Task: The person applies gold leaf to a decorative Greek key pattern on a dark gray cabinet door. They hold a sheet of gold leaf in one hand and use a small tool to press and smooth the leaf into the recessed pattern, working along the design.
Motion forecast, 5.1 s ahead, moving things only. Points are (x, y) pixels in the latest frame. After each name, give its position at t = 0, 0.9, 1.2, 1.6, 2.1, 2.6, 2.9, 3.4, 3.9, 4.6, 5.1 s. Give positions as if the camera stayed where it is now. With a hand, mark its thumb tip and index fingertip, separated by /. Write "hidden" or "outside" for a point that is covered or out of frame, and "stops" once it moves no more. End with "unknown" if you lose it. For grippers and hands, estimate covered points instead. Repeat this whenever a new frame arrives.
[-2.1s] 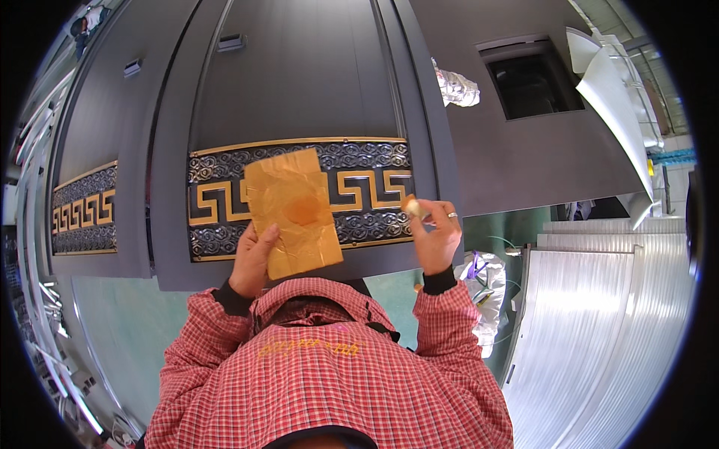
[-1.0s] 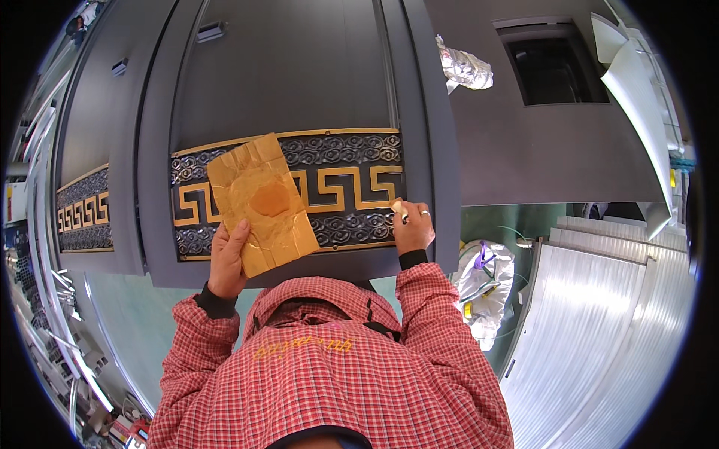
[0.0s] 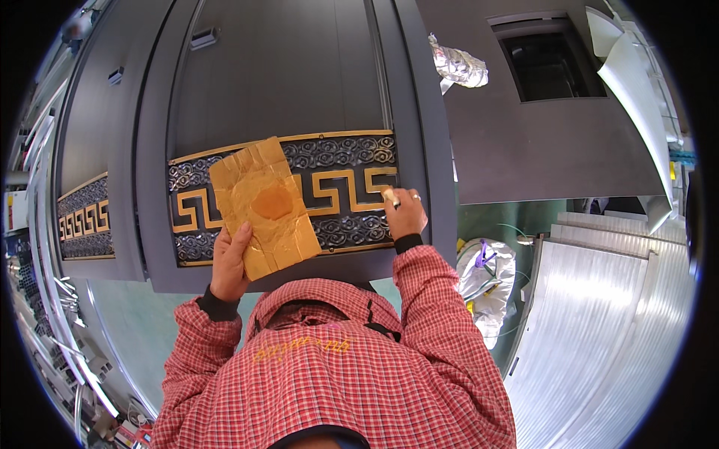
gold-coated cardboard sheet: (265, 209) (260, 206) (261, 205) (264, 204) (285, 199) (298, 196) (286, 187) (290, 183) (291, 184) (291, 183) (284, 183)
small sponge applicator: (389, 195) (389, 190) (376, 175) (374, 181) (375, 184) (342, 194) (385, 189) (384, 183) (377, 187) (372, 186) (367, 184)
left hand: (243, 224)/(253, 212) (240, 224)/(250, 210) (242, 222)/(250, 208) (243, 221)/(251, 207) (263, 214)/(273, 202) (277, 208)/(286, 195) (266, 200)/(274, 189) (269, 193)/(277, 183) (268, 195)/(277, 187) (267, 194)/(278, 187) (263, 195)/(272, 185)
right hand: (390, 203)/(393, 197) (386, 195)/(389, 188) (379, 181)/(381, 175) (374, 186)/(378, 182) (377, 194)/(379, 176) (353, 202)/(348, 186) (385, 198)/(391, 186) (379, 184)/(385, 182) (378, 187)/(384, 184) (370, 185)/(376, 185) (367, 184)/(373, 183)

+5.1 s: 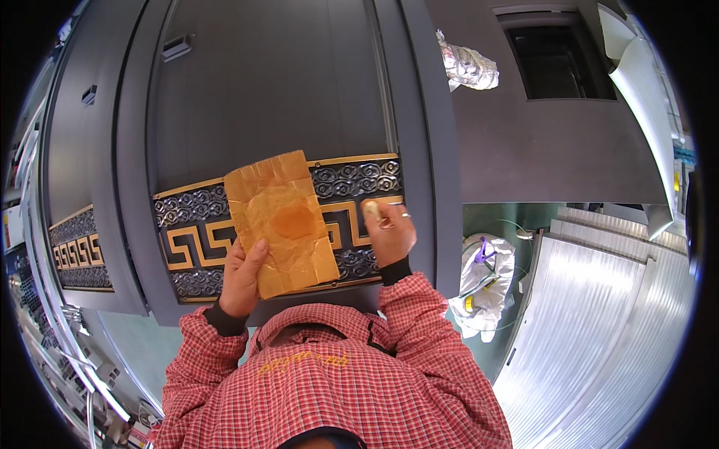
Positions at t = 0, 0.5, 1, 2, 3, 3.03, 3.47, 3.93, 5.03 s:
gold-coated cardboard sheet: (282, 224) (271, 227) (246, 239) (160, 347) (86, 325) (84, 325) (74, 311) (68, 302) (61, 306)
small sponge applicator: (371, 210) (369, 211) (428, 202) (155, 313) (75, 306) (75, 307) (66, 301) (59, 298) (100, 228)
left hand: (260, 243)/(269, 226) (250, 246)/(260, 231) (229, 259)/(239, 241) (163, 363)/(159, 347) (88, 339)/(87, 326) (86, 337)/(85, 325) (74, 321)/(73, 310) (68, 312)/(68, 300) (61, 319)/(62, 309)
right hand: (371, 210)/(377, 209) (368, 211)/(375, 207) (427, 210)/(432, 199) (161, 321)/(151, 305) (78, 313)/(74, 301) (77, 313)/(73, 301) (68, 306)/(64, 294) (63, 301)/(56, 295) (103, 230)/(98, 224)

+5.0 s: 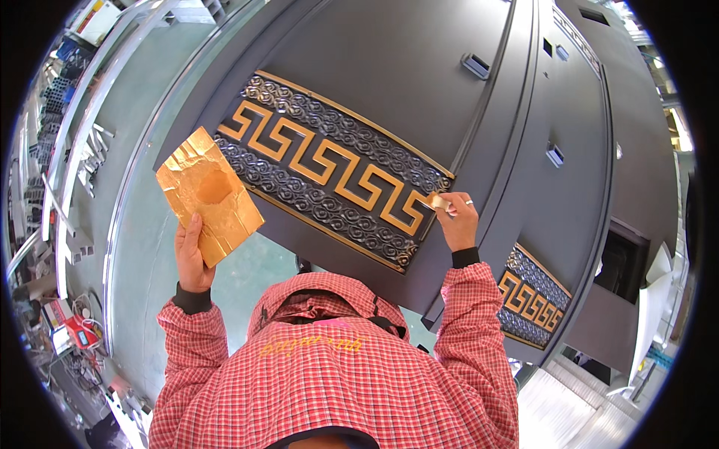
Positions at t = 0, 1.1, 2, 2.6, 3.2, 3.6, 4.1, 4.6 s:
gold-coated cardboard sheet: (209, 196) (158, 226) (138, 173) (140, 169) (142, 159) (144, 157) (151, 152) (158, 148)
small sponge applicator: (437, 202) (271, 168) (241, 158) (282, 184) (257, 159) (257, 171) (299, 192) (287, 174)
left hand: (192, 217)/(200, 201) (150, 247)/(155, 231) (125, 187)/(134, 178) (126, 182)/(136, 172) (127, 171)/(138, 162) (130, 168)/(140, 159) unknown
right hand: (438, 207)/(441, 197) (273, 175)/(274, 163) (245, 163)/(241, 155) (283, 188)/(281, 178) (258, 162)/(260, 155) (260, 175)/(258, 167) (300, 196)/(301, 188) (289, 178)/(289, 171)

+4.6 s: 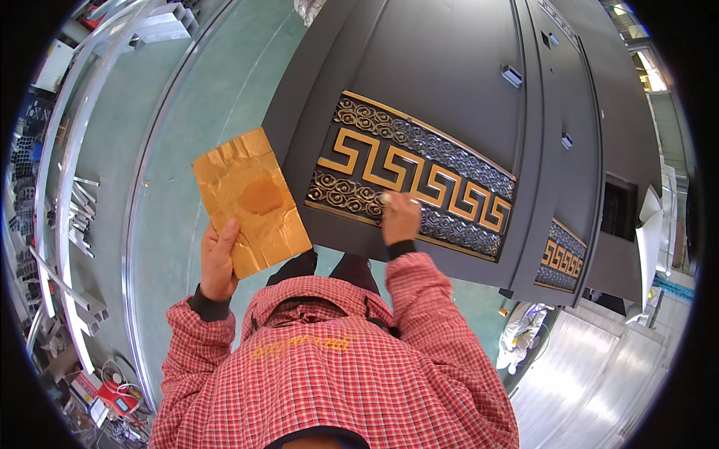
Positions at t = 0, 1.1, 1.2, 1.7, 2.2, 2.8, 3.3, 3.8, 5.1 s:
gold-coated cardboard sheet: (252, 202) (285, 199) (295, 202) (342, 211) (311, 198) (291, 194) (283, 194) (277, 195) (260, 201)
small sponge applicator: (386, 199) (405, 217) (422, 216) (388, 219) (447, 220) (434, 218) (440, 220) (431, 232) (404, 208)
left hand: (231, 220)/(240, 203) (259, 215)/(268, 198) (272, 216)/(281, 197) (320, 222)/(330, 207) (289, 214)/(296, 197) (270, 210)/(277, 192) (262, 211)/(269, 194) (256, 212)/(263, 196) (238, 224)/(244, 205)
right hand: (389, 202)/(388, 195) (409, 218)/(407, 213) (425, 219)/(426, 213) (398, 229)/(398, 213) (448, 225)/(452, 216) (436, 220)/(437, 214) (442, 223)/(440, 218) (433, 233)/(429, 227) (412, 212)/(409, 202)

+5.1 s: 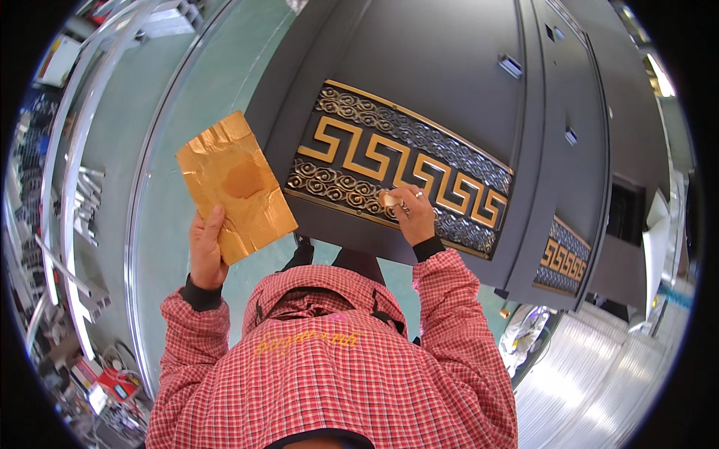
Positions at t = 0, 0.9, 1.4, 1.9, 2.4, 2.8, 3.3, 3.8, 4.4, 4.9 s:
gold-coated cardboard sheet: (237, 187) (232, 282) (229, 280) (233, 279) (237, 277) (241, 277) (244, 281) (238, 280) (243, 274) (280, 283)
small sponge applicator: (389, 200) (300, 190) (305, 188) (309, 193) (325, 199) (348, 207) (300, 188) (303, 191) (334, 202) (363, 211)
left hand: (215, 208)/(223, 191) (229, 309)/(227, 291) (227, 308)/(225, 290) unknown
right hand: (397, 204)/(393, 194) (309, 185)/(299, 186) (314, 183)/(304, 186) (314, 190)/(309, 194) (328, 198)/(325, 200) (350, 206)/(348, 207) (307, 182)/(298, 187) (308, 186)/(304, 192) (337, 201)/(332, 203) (367, 211)/(364, 213)

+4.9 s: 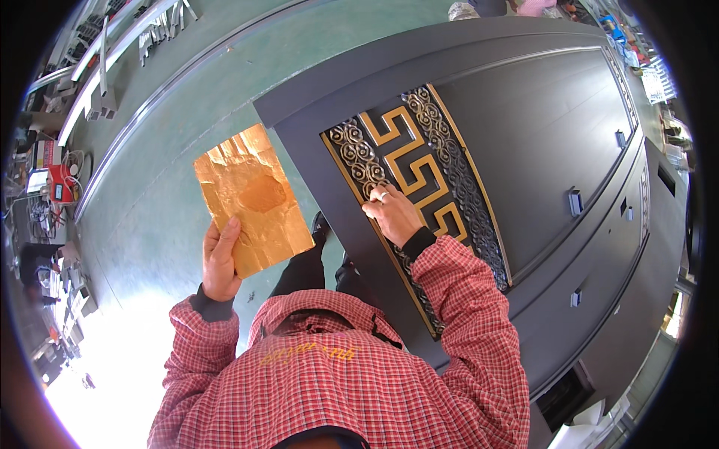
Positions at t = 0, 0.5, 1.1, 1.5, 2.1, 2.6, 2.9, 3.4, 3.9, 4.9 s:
gold-coated cardboard sheet: (254, 201) (314, 206) (288, 198) (261, 197) (260, 197) (260, 197) (264, 200) (268, 205) (276, 214) (317, 242)
small sponge applicator: (371, 209) (387, 203) (379, 168) (342, 147) (353, 163) (360, 188) (354, 171) (384, 229) (389, 243) (409, 249)
left hand: (231, 221)/(240, 204) (292, 223)/(302, 208) (268, 215)/(276, 200) (241, 215)/(250, 201) unknown
right hand: (374, 212)/(370, 212) (397, 212)/(393, 194) (392, 174)/(383, 159) (351, 149)/(343, 140) (362, 164)/(354, 157) (367, 188)/(364, 189) (363, 174)/(357, 168) (388, 226)/(381, 221) (392, 240)/(387, 238) (417, 257)/(412, 244)

